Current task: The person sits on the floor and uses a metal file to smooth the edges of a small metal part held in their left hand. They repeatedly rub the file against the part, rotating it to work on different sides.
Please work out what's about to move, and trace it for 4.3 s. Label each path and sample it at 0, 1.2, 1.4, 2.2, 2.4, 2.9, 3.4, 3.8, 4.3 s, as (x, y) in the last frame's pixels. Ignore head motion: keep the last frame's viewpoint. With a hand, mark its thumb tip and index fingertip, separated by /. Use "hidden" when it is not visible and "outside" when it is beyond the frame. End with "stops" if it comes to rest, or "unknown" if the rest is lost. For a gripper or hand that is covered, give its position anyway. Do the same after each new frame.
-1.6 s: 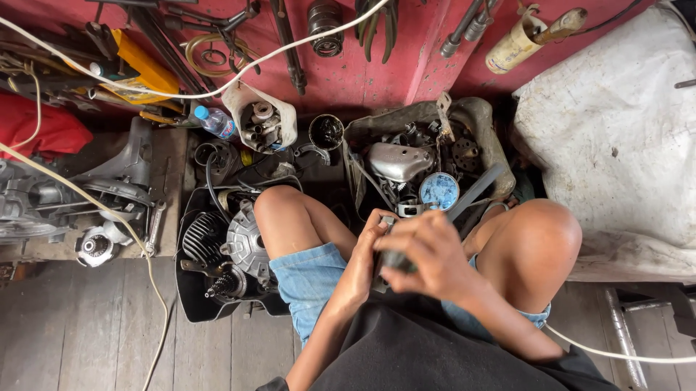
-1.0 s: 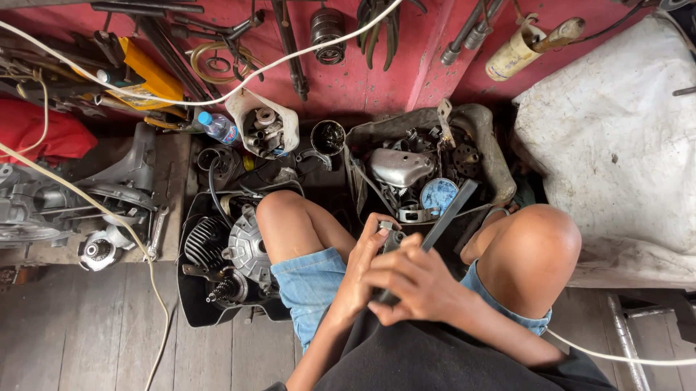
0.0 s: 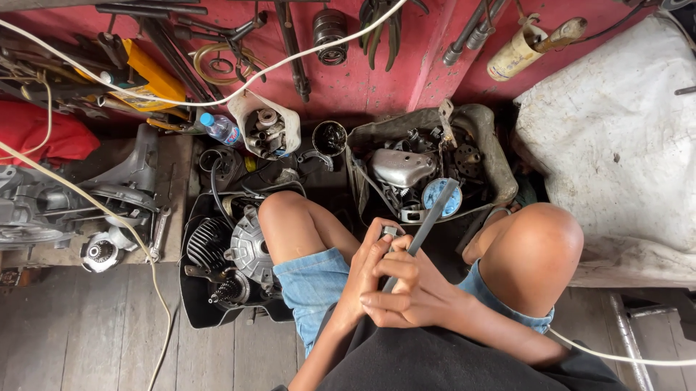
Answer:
flat grey metal file: (420, 237) (458, 213) (443, 226) (431, 259) (433, 255) (417, 265) (400, 278) (414, 270) (446, 251)
small grey cast metal part: (389, 241) (399, 264) (397, 263) (400, 274) (403, 275) (402, 289) (387, 293) (387, 290) (400, 303)
left hand: (388, 247)/(398, 241) (397, 235)/(416, 235) (399, 237)/(415, 234) (408, 261)/(414, 249) (424, 281)/(420, 256) (421, 293)/(417, 266) (406, 304)/(404, 267) (404, 300)/(394, 269) (389, 278)/(408, 274)
right hand: (370, 300)/(373, 293) (395, 275)/(412, 257) (393, 278)/(407, 269) (385, 304)/(442, 218) (392, 317)/(442, 220) (420, 311)/(484, 227) (409, 282)/(396, 252) (407, 290)/(416, 240) (433, 278)/(444, 219)

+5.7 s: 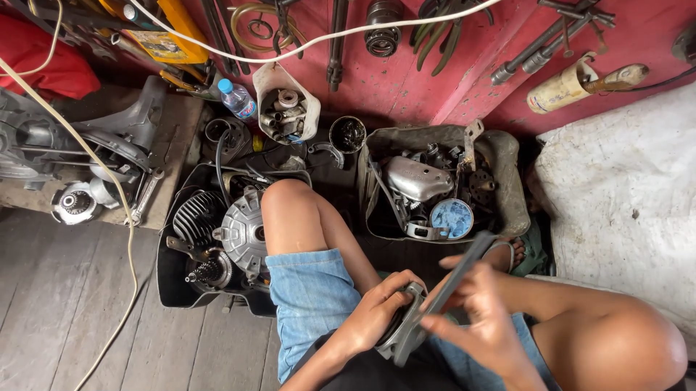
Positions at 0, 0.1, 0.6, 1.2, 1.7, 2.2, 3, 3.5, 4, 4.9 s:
flat grey metal file: (443, 296) (442, 298) (440, 297) (455, 282) (444, 287) (449, 283) (442, 296) (466, 277) (445, 291) (428, 297)
left hand: (404, 296)/(424, 293) (405, 298)/(425, 294) (404, 297)/(424, 294) (403, 299)/(423, 294) (403, 299)/(423, 294) (402, 300)/(425, 296) (404, 298)/(424, 295) (403, 300)/(423, 297) (402, 297)/(422, 295) (391, 287)/(411, 283)
right hand: (429, 320)/(451, 257) (428, 324)/(446, 261) (427, 322)/(448, 262) (432, 312)/(457, 255) (426, 316)/(448, 259) (428, 313)/(452, 257) (428, 320)/(449, 266) (442, 307)/(468, 255) (431, 317)/(450, 263) (421, 316)/(441, 263)

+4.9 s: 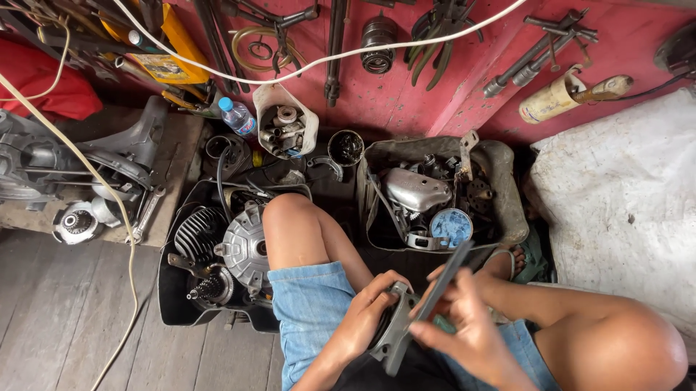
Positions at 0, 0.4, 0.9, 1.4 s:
flat grey metal file: (427, 305) (433, 307) (463, 275) (423, 314)
right hand: (421, 325)/(438, 271) (423, 328)/(442, 273) (437, 306)/(462, 255) (419, 336)/(432, 278)

